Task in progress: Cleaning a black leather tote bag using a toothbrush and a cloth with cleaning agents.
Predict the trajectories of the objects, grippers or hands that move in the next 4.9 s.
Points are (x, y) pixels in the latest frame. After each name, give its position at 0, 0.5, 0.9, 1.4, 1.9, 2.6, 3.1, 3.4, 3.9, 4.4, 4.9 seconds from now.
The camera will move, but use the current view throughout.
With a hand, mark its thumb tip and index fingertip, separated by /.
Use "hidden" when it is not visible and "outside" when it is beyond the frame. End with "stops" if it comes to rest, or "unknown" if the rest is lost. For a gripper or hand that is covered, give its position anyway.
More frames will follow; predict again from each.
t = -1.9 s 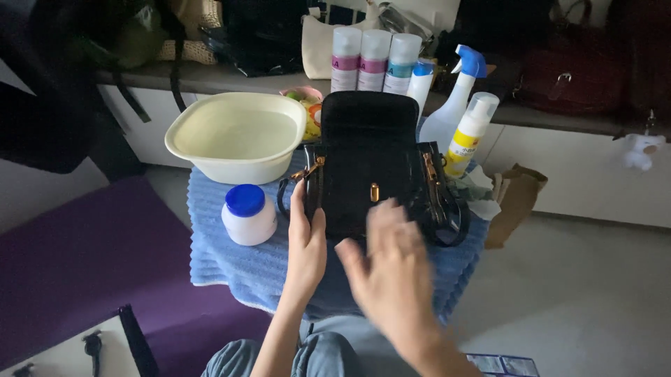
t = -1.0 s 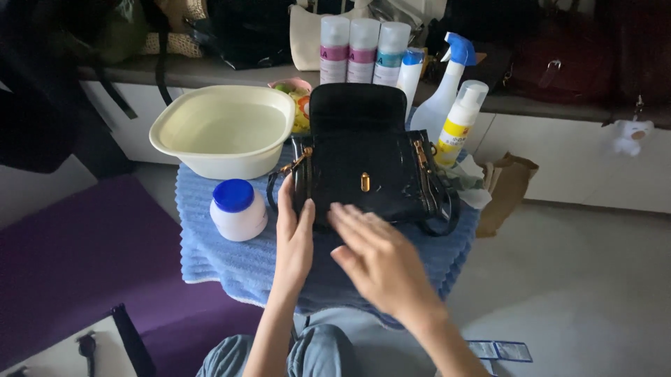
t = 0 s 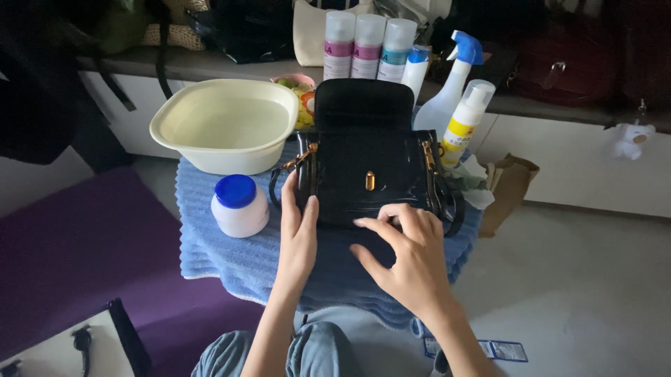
black leather handbag: (366, 172) (367, 171) (369, 173) (367, 172) (365, 171) (371, 171) (366, 173) (365, 174) (375, 183) (382, 194) (384, 190)
left hand: (314, 202)/(296, 172) (316, 203)/(299, 173) (314, 203)/(299, 173) (316, 203)/(300, 175) (314, 203)/(298, 175) (312, 204)/(298, 175) (309, 202)/(298, 177) (307, 205)/(300, 179) (311, 241)/(302, 202) (359, 102)/(344, 57) (349, 93)/(342, 98)
right hand: (355, 249)/(358, 224) (396, 237)/(408, 223) (363, 247)/(373, 230) (358, 243)/(371, 202) (373, 229)/(371, 208) (295, 207)/(318, 149) (391, 228)/(424, 187) (310, 276)/(321, 220) (448, 161)/(462, 125) (440, 184)/(448, 147) (327, 255)/(331, 202)

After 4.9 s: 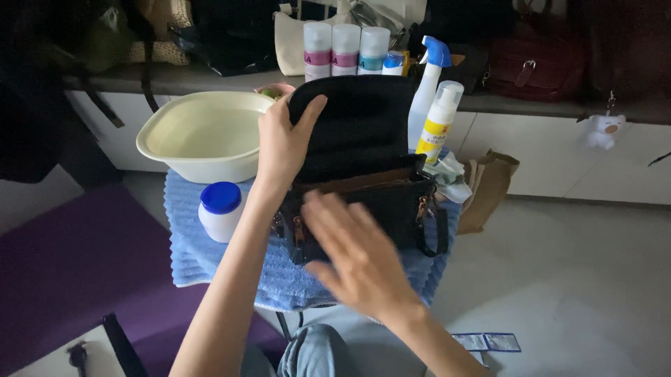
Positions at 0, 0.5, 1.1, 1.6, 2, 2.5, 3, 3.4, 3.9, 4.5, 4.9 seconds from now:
black leather handbag: (360, 195) (338, 201) (348, 198) (352, 198) (350, 203) (355, 197) (356, 209) (357, 206) (363, 203) (354, 193) (355, 195)
left hand: (320, 103)/(315, 108) (304, 93)/(305, 131) (292, 91)/(301, 120) (290, 92)/(300, 119) (292, 97)/(311, 122) (320, 114)/(308, 137) (324, 268)/(329, 246) (321, 244)/(317, 247) (317, 233)/(311, 242) (304, 190)/(298, 188) (306, 203)/(301, 206)
right hand: (304, 261)/(306, 209) (325, 152)/(378, 123) (387, 159)/(405, 162) (291, 182)/(301, 188) (406, 72)/(358, 60) (436, 59)/(403, 93) (348, 235)/(365, 175) (396, 232)/(390, 193) (353, 304)/(338, 259) (343, 275)/(368, 225) (373, 263)/(384, 198)

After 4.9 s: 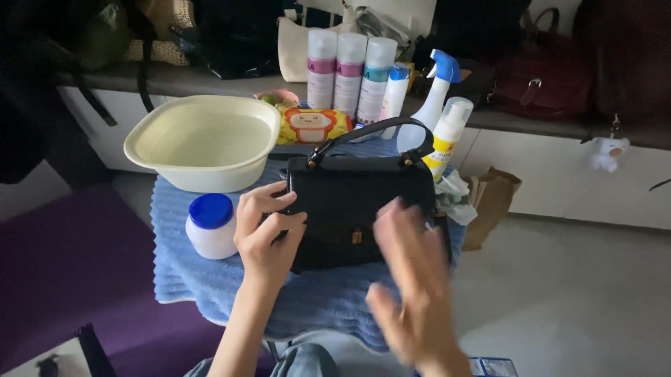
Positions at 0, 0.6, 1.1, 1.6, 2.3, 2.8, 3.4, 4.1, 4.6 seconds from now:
left hand: (304, 217)/(299, 221) (307, 232)/(300, 234) (311, 240)/(298, 244) (315, 248)/(299, 248) (323, 242)/(301, 251) (315, 241)/(297, 249) (317, 241)/(300, 249) (316, 237)/(299, 249) (317, 236)/(299, 250)
right hand: (373, 289)/(388, 218) (365, 255)/(353, 212) (334, 251)/(319, 203) (301, 246)/(327, 180) (307, 254)/(292, 200) (390, 255)/(383, 198) (368, 253)/(356, 201) (331, 296)/(322, 227) (334, 296)/(323, 229)

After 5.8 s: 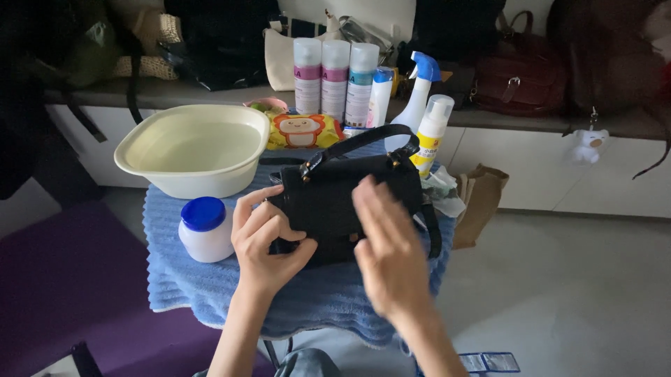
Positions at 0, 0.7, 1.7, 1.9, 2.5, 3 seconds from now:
right hand: (359, 239)/(356, 190) (316, 238)/(319, 185) (292, 219)/(317, 172) (271, 294)/(296, 224) (326, 255)/(318, 194) (401, 186)/(405, 164)

